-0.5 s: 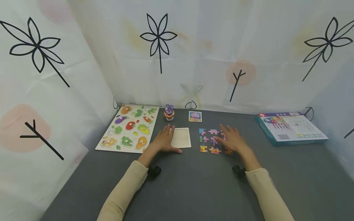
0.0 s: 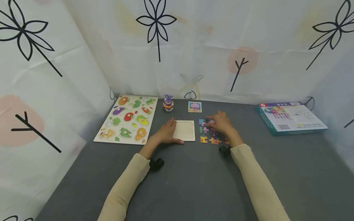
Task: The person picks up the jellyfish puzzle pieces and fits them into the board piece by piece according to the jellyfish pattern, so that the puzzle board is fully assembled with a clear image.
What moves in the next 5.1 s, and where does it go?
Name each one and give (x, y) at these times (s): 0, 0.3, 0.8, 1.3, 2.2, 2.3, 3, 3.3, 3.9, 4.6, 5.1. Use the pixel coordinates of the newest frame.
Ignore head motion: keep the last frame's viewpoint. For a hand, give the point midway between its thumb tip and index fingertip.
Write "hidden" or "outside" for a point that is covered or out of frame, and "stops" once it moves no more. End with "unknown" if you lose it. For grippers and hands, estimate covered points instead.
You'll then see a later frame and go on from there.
light blue corner puzzle piece: (202, 122) (201, 122) (181, 125) (175, 124) stops
pink and blue edge puzzle piece: (214, 123) (214, 123) (214, 123) (214, 123) (213, 122) (213, 122) (202, 120) (185, 124) stops
right hand: (206, 121) (203, 121) (183, 124) (176, 124) (216, 121) (216, 121) (203, 120) (187, 123) (182, 124) (212, 118) (227, 123)

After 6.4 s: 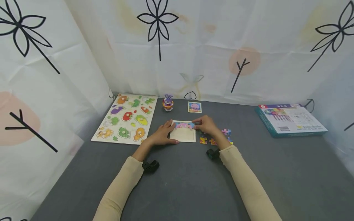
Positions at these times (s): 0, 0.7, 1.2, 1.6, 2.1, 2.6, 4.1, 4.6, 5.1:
green and pink edge puzzle piece: hidden hidden (203, 130) (203, 129) (179, 129) stops
pink cross-shaped puzzle piece: (214, 131) (214, 131) (214, 131) (214, 131) (214, 131) (214, 131) (214, 131) (211, 129) (185, 129)
right hand: (192, 125) (188, 126) (204, 130) (204, 128) (180, 129) (176, 129) (216, 132) (212, 130) (186, 129)

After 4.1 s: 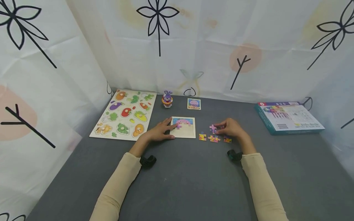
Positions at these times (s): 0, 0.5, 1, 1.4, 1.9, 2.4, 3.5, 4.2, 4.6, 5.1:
pink cross-shaped puzzle piece: (213, 128) (210, 126) (184, 126) stops
pink and dark blue edge puzzle piece: (225, 129) (225, 129) (225, 129) (225, 129) (225, 129) (225, 129) (226, 128) (201, 122) (191, 126) (189, 127)
right hand: (215, 130) (211, 127) (186, 126) (182, 125) (181, 127) (182, 126) (228, 129) (203, 124) (191, 127) (188, 127)

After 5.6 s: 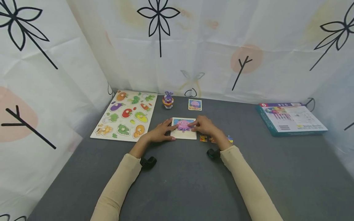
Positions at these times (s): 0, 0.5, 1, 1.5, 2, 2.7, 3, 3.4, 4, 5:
yellow and orange corner puzzle piece: (204, 139) (204, 138) (203, 134) (189, 130) (178, 131) stops
orange and pink edge puzzle piece: (212, 140) (212, 140) (212, 140) (212, 140) (212, 140) (212, 140) (212, 140) (212, 140) (215, 140) (184, 131)
right hand: (190, 128) (203, 137) (204, 134) (191, 130) (178, 130) (176, 130) (182, 128) (208, 133) (216, 139) (186, 131)

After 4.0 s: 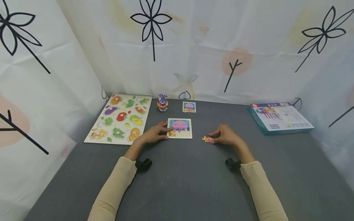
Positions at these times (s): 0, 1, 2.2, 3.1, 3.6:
orange and pink edge puzzle piece: (209, 139) (178, 133) stops
yellow and blue corner puzzle piece: (223, 140) (223, 140) (223, 140) (222, 137) (192, 132)
right hand: (210, 139) (180, 132) (218, 135) (224, 139) (197, 133)

